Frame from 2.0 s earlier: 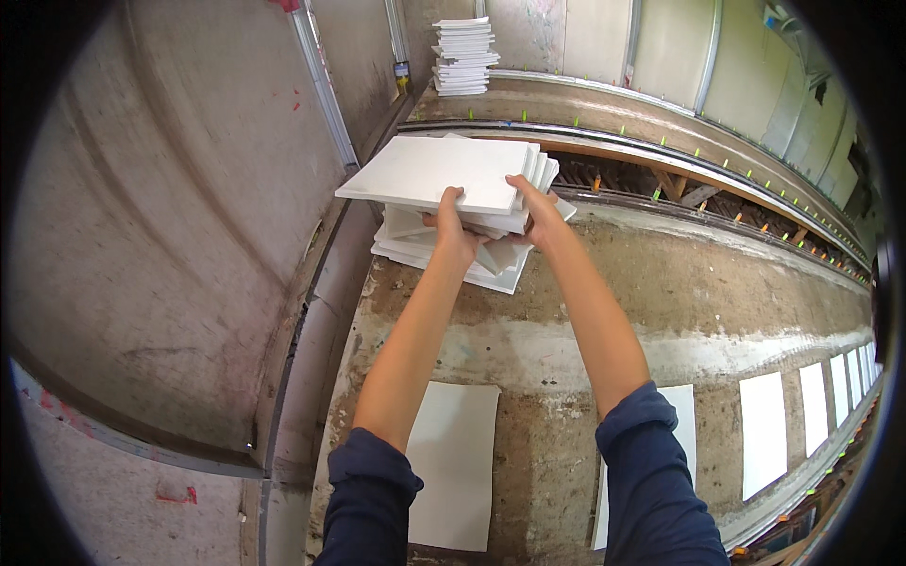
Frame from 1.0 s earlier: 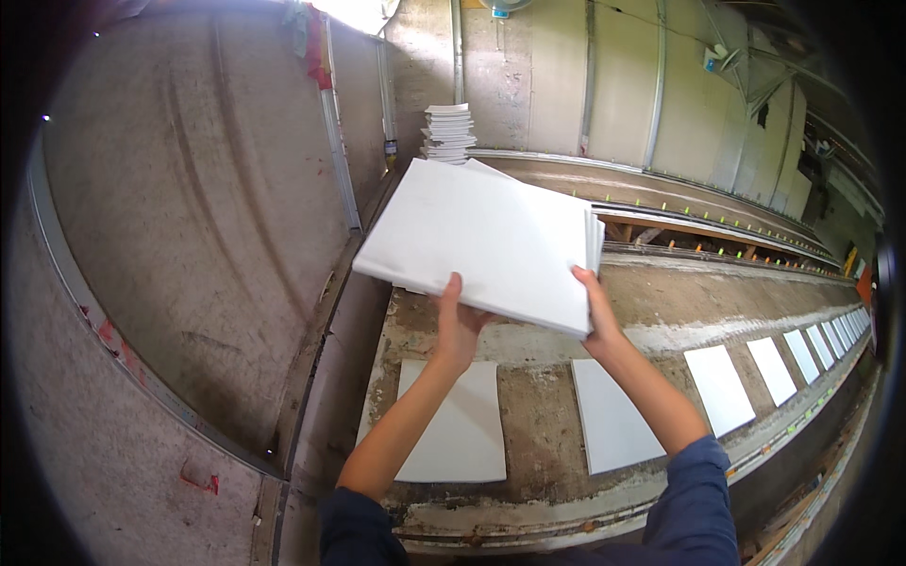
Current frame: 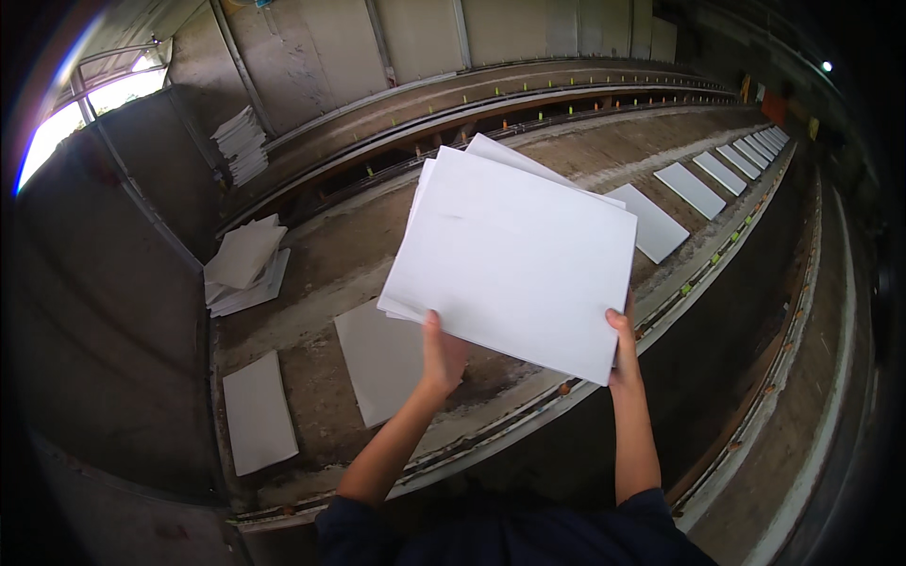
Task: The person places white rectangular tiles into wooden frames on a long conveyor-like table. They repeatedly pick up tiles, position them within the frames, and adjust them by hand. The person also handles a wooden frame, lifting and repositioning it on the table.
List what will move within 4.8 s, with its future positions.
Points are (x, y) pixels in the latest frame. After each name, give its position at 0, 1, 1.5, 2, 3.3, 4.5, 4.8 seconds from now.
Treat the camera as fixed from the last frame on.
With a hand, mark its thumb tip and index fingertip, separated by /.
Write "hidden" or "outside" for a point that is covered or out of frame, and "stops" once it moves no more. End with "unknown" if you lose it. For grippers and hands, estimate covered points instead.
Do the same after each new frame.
stack of white tiles: (512, 263) (581, 254) (653, 236) (659, 219) (725, 187) (748, 165) (757, 165)
left hand: (431, 306)/(440, 284) (512, 243)/(494, 244) (608, 230)/(585, 238) (623, 221)/(591, 225) (714, 192)/(694, 191) (747, 168)/(730, 167) (756, 168)/(742, 162)

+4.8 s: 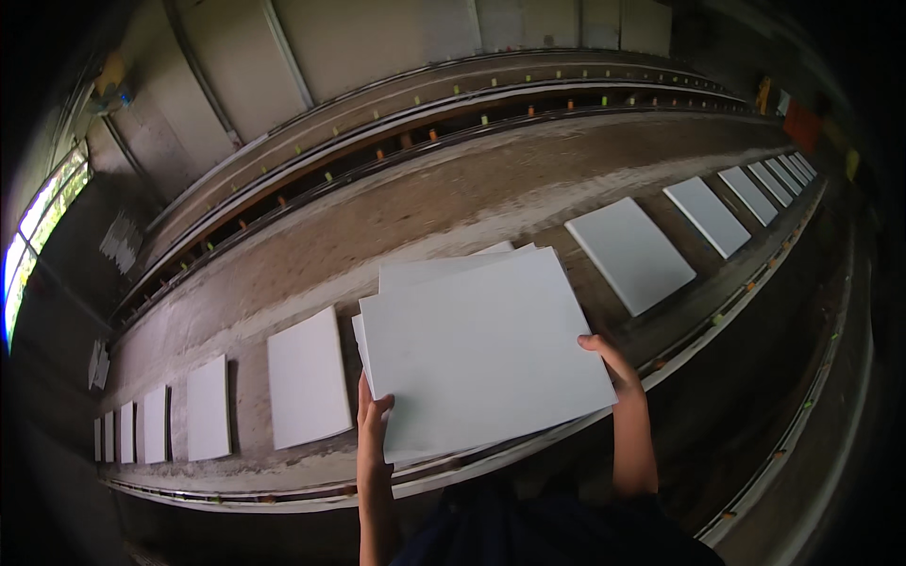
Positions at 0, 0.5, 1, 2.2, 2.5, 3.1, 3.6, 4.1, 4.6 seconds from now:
stack of white tiles: (484, 352) (628, 300) (652, 263) (743, 211) (753, 204) (782, 192) (786, 187) (797, 178) (796, 173)
left hand: (387, 394)/(373, 358) (562, 331)/(534, 305) (610, 288)/(574, 274) (732, 225)/(706, 218) (746, 215)/(720, 210) (777, 196)/(760, 188) (784, 190)/(766, 185) (797, 182)/(783, 178) (797, 173)/(785, 168)
right hand: (581, 335)/(565, 325) (692, 294)/(671, 289) (707, 257)/(691, 256) (767, 206)/(754, 205) (773, 201)/(759, 196) (798, 194)/(787, 188) (800, 188)/(789, 185) (807, 179)/(798, 175) (806, 175)/(798, 176)

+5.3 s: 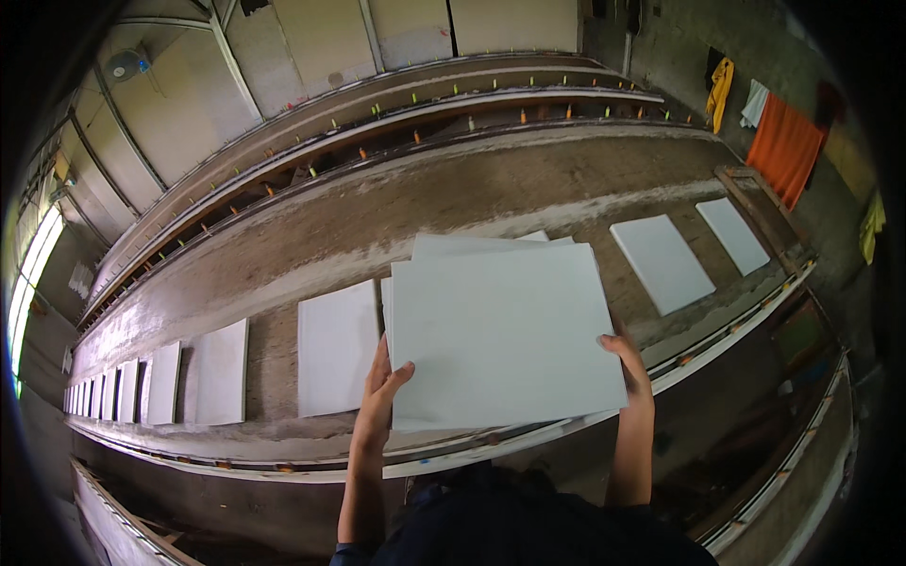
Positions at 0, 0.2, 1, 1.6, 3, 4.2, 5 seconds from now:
stack of white tiles: (504, 337) (548, 318) (634, 277) (724, 234) (725, 222) (729, 212) (729, 212)
white rectangular tile: hidden hidden hidden hidden (744, 183) (763, 224) (763, 228)
left hand: (413, 367)/(398, 331) (478, 344)/(456, 309) (622, 280)/(583, 262) (720, 207)/(694, 205) (754, 208)/(741, 188) (759, 232)/(753, 223) (756, 236)/(753, 227)
right hand: (604, 339)/(598, 305) (650, 316)/(638, 287) (715, 264)/(695, 248) (781, 250)/(766, 242) (756, 193)/(753, 180) (769, 219)/(765, 210) (768, 222)/(765, 211)

